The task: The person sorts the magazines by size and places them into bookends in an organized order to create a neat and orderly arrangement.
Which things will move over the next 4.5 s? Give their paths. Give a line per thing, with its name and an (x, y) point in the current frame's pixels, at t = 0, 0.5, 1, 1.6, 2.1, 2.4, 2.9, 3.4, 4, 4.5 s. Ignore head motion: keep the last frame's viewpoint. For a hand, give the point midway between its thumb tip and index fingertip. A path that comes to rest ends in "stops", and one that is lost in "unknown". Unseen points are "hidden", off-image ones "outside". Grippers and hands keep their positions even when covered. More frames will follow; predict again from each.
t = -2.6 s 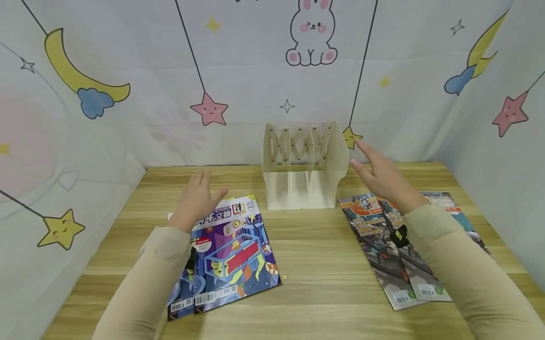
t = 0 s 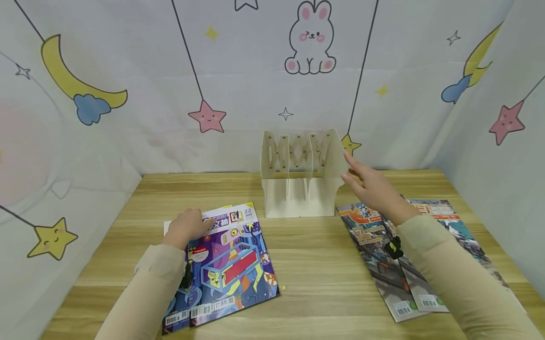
left hand: (205, 221) (202, 215) (193, 215) (194, 205) (195, 201) (196, 199) (195, 199) (196, 198) (198, 197) (200, 196)

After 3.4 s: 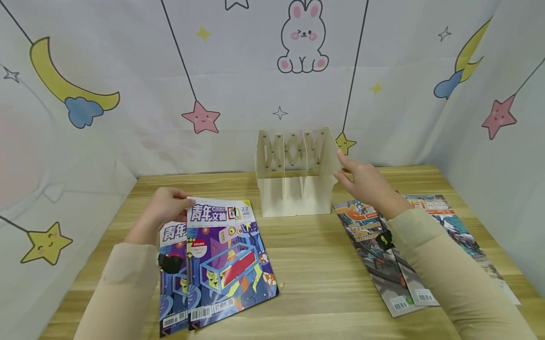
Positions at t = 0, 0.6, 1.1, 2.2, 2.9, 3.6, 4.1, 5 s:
left hand: (191, 199) (193, 198) (194, 197) (202, 195) (206, 195) (214, 198) (218, 198) (218, 203)

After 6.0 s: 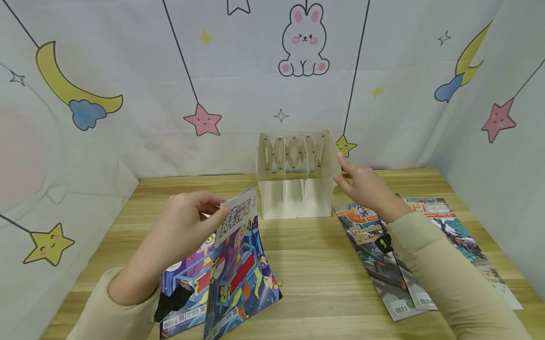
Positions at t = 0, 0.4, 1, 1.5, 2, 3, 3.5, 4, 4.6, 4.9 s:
purple illustrated magazine: (240, 261) (241, 260) (247, 258) (251, 252) (256, 235) (255, 213) (256, 202) (255, 192) (257, 185) (260, 183)
left hand: (226, 207) (226, 208) (227, 204) (227, 197) (227, 186) (227, 169) (228, 162) (226, 156) (230, 153) (234, 152)

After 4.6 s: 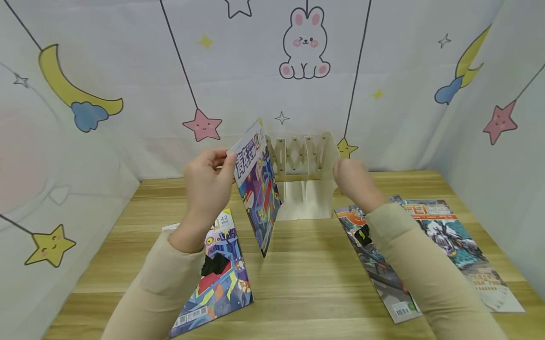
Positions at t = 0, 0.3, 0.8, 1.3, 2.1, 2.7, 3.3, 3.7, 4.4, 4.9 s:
purple illustrated magazine: (258, 186) (260, 185) (261, 185) (262, 183) (263, 180) (264, 176) (265, 174) stops
left hand: (231, 154) (235, 153) (236, 154) (236, 153) (236, 150) (238, 149) (243, 151) (244, 154) stops

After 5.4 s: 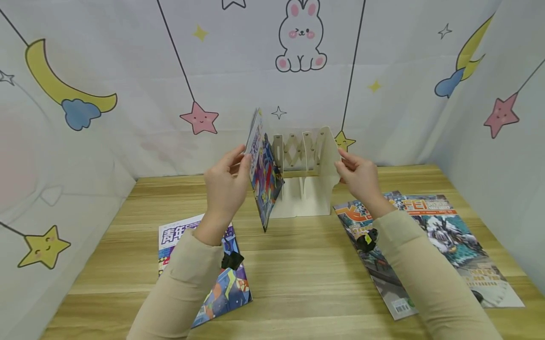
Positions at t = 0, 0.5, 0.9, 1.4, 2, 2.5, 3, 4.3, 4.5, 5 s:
left hand: (243, 151) (243, 153) (242, 155) (238, 159) (231, 163) (227, 167) (224, 171) (218, 179) (216, 180) (212, 184)

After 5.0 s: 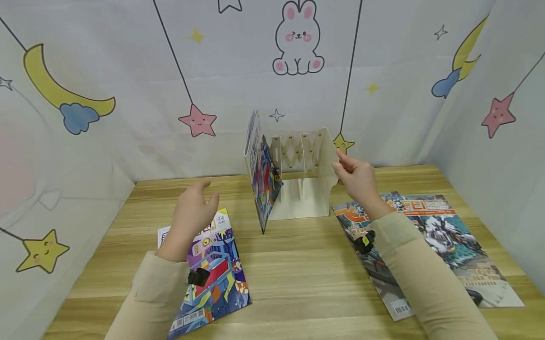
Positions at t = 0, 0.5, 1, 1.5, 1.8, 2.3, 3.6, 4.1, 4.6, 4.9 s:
left hand: (211, 186) (207, 191) (204, 201) (200, 210) (196, 217) (190, 224) (164, 219) (158, 217) (165, 214) (167, 210)

